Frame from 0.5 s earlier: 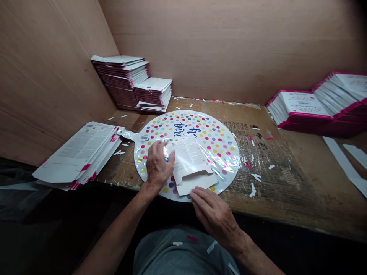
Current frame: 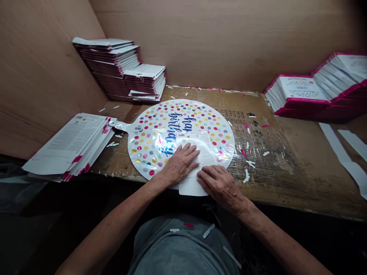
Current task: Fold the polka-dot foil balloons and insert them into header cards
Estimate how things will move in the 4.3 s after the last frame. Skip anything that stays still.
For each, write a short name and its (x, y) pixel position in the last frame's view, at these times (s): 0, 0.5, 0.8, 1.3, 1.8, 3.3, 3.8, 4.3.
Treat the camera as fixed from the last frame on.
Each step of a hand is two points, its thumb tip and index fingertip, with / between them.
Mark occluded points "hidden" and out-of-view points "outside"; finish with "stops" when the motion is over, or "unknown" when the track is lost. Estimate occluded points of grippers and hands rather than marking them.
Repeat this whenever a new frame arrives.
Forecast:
white printed header card: (196, 163) (201, 164) (197, 161) (209, 163) (185, 138) (138, 69) stops
left hand: (198, 164)/(202, 155) (201, 165)/(205, 157) (194, 204)/(194, 186) (193, 174)/(184, 162) (182, 155)/(178, 153) (135, 136)/(130, 137) (132, 152)/(132, 151) (140, 139)/(136, 133)
right hand: (199, 178)/(198, 177) (212, 208)/(218, 200) (206, 195)/(201, 188) (212, 194)/(207, 183) (184, 161)/(186, 160) (149, 146)/(155, 154) (128, 136)/(130, 136) (150, 129)/(153, 134)

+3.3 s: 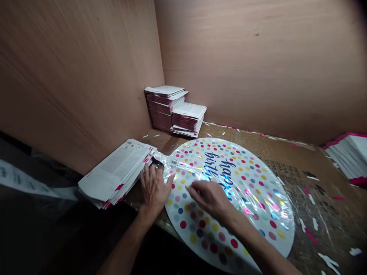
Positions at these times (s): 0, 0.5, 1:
left hand: (174, 171)/(168, 170) (169, 190)/(167, 187) (176, 173)/(173, 165)
right hand: (188, 190)/(191, 199) (166, 168)/(167, 168) (189, 166)/(191, 173)

